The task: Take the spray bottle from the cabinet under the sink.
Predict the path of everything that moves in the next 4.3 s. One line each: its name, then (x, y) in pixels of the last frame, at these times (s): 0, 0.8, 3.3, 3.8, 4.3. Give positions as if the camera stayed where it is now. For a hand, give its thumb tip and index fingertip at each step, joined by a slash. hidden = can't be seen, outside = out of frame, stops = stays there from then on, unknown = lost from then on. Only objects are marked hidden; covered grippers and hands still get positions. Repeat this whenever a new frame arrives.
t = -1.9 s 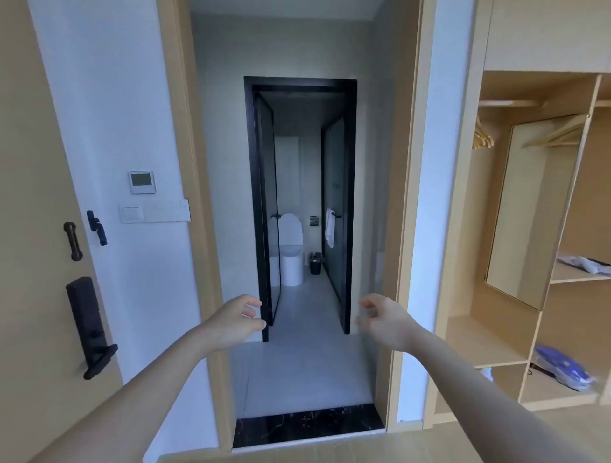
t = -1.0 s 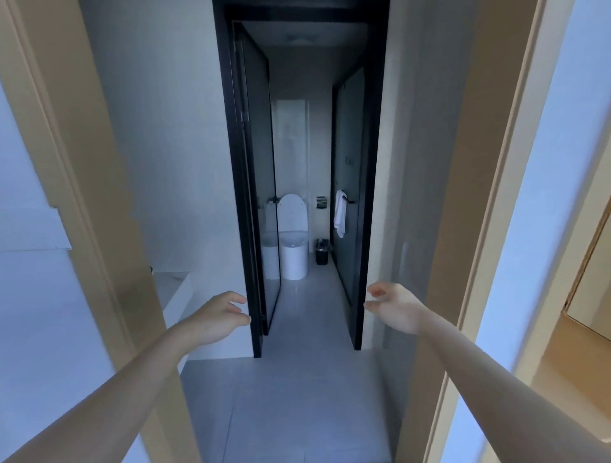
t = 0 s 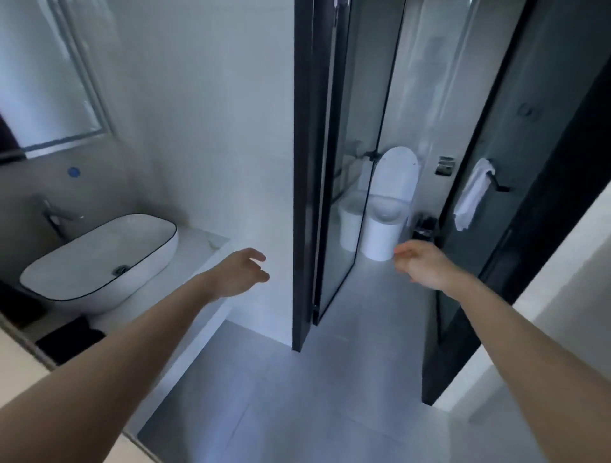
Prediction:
translucent white spray bottle with green trigger: hidden hidden hidden (203, 303) (220, 313)
left hand: (266, 275)/(264, 263) (171, 283)/(173, 280) unknown
right hand: (395, 263)/(395, 260) (238, 251)/(237, 247) unknown

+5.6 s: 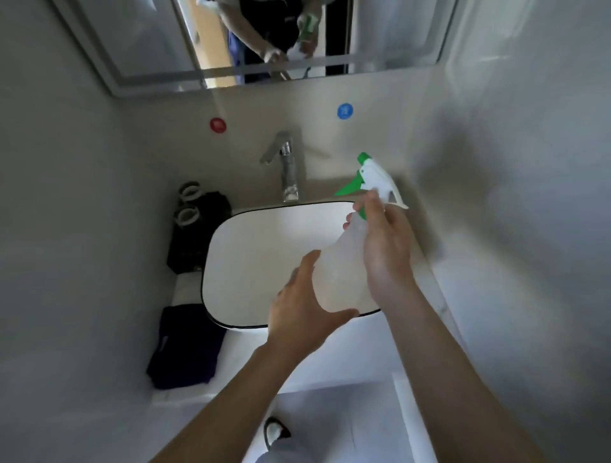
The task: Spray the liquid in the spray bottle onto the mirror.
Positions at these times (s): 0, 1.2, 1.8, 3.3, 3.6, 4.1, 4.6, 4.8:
translucent white spray bottle with green trigger: (348, 256) (333, 257) (323, 257) stops
left hand: (362, 312)/(324, 253) (308, 203)/(316, 190) (295, 200)/(303, 194) (298, 195)/(304, 200) (295, 208)/(301, 188) (297, 199)/(301, 198) (293, 193)/(300, 199) (294, 203)/(299, 189)
right hand: (368, 188)/(351, 210) (317, 204)/(313, 224) (312, 197)/(308, 230) (308, 194)/(308, 223) (307, 194)/(308, 229) stops

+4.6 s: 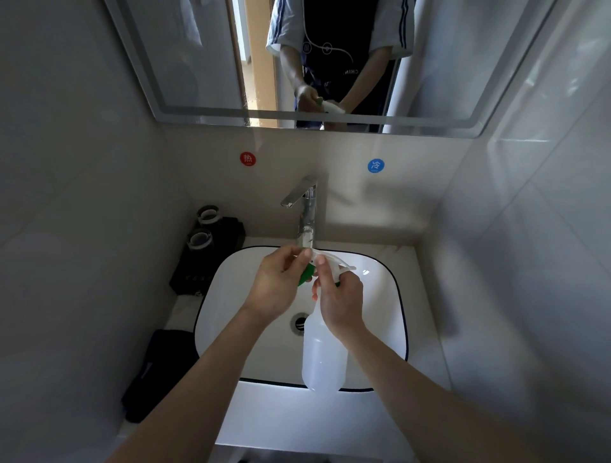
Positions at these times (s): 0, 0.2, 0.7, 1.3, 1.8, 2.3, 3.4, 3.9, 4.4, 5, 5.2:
translucent white spray bottle with green trigger: (326, 327) (326, 327) (326, 329) (327, 330) (329, 329) (341, 332) (357, 274) (357, 256) (366, 244) (391, 255) (408, 277)
left hand: (306, 250)/(312, 257) (306, 260)/(313, 247) (303, 255)/(314, 253) (307, 256)/(315, 261) (296, 247)/(315, 263) (340, 341)/(340, 284) (368, 331)/(350, 263) (375, 316)/(356, 247) (380, 302)/(362, 234) (405, 317)/(387, 246) (421, 336)/(408, 258)
right hand: (324, 257)/(314, 287) (324, 257)/(313, 286) (323, 258)/(314, 286) (324, 258)/(315, 289) (323, 259)/(315, 291) (316, 304)/(331, 268) (370, 185)/(360, 185) (378, 158)/(364, 186) (380, 158)/(368, 161) (411, 169)/(402, 170) (446, 190)/(430, 212)

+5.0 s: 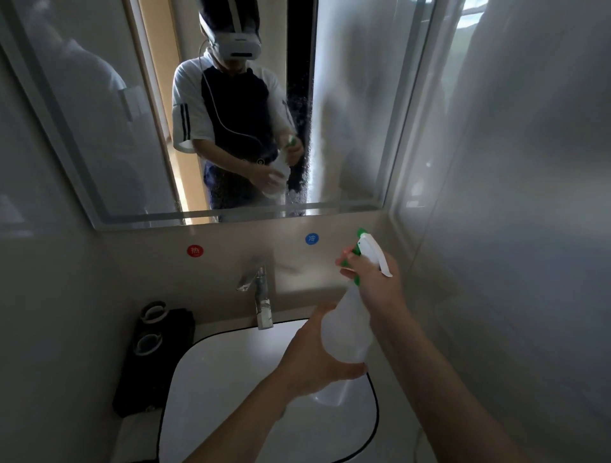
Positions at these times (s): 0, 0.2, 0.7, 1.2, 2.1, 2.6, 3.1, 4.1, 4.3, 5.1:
translucent white spray bottle with green trigger: (348, 323) (364, 338) (369, 348) (380, 340) (382, 307) (385, 311) (390, 286) (405, 246) (408, 240) (422, 201)
left hand: (371, 373)/(343, 314) (386, 386)/(360, 321) (386, 396)/(365, 329) (401, 389)/(375, 325) (403, 349)/(378, 302) (409, 354)/(385, 304) (410, 332)/(384, 278) (426, 285)/(395, 242) (430, 279)/(397, 237) (439, 244)/(409, 203)
right hand: (347, 255)/(341, 256) (374, 265)/(367, 282) (380, 271)/(371, 286) (391, 266)/(380, 279) (391, 236)/(386, 254) (393, 238)/(391, 255) (399, 208)/(393, 235) (424, 163)/(415, 183) (427, 154)/(416, 173) (451, 100)/(435, 131)

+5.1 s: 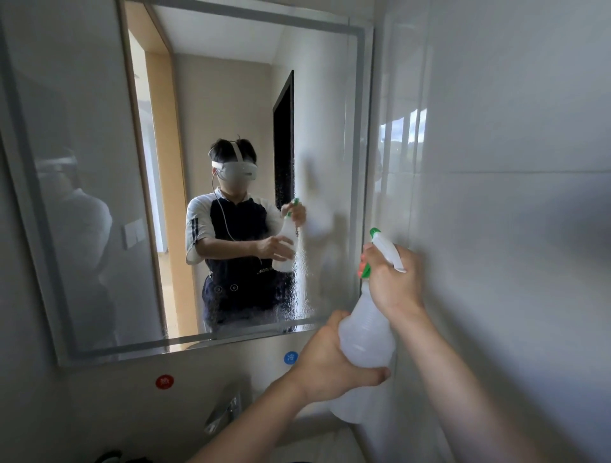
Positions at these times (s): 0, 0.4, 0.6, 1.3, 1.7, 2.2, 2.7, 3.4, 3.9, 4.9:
translucent white spray bottle with green trigger: (367, 331) (369, 310) (370, 295) (362, 253) (368, 229) (375, 196) (381, 183) (380, 166) (318, 164) (248, 211)
left hand: (389, 376)/(360, 330) (388, 353)/(360, 306) (388, 338)/(361, 292) (380, 293)/(354, 251) (386, 265)/(360, 226) (395, 235)/(369, 197) (403, 220)/(373, 181) (410, 208)/(370, 160) (349, 206)/(311, 159) (274, 253)/(245, 201)
right hand: (371, 248)/(367, 269) (375, 219)/(368, 243) (376, 203)/(373, 230) (367, 160)/(358, 181) (375, 130)/(365, 150) (384, 89)/(380, 110) (390, 69)/(387, 89) (385, 51)/(378, 69) (317, 46)/(309, 67) (240, 100)/(241, 120)

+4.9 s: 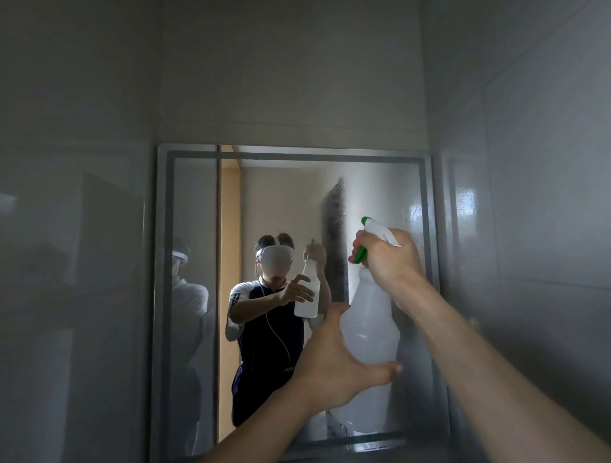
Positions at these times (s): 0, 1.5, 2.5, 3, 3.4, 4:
translucent white spray bottle with green trigger: (369, 327) (381, 394) outside outside outside outside
left hand: (402, 370)/(361, 315) (422, 443)/(374, 382) outside outside outside outside
right hand: (361, 237)/(356, 249) (361, 304)/(358, 316) (343, 385)/(349, 403) (342, 430)/(351, 459) outside outside

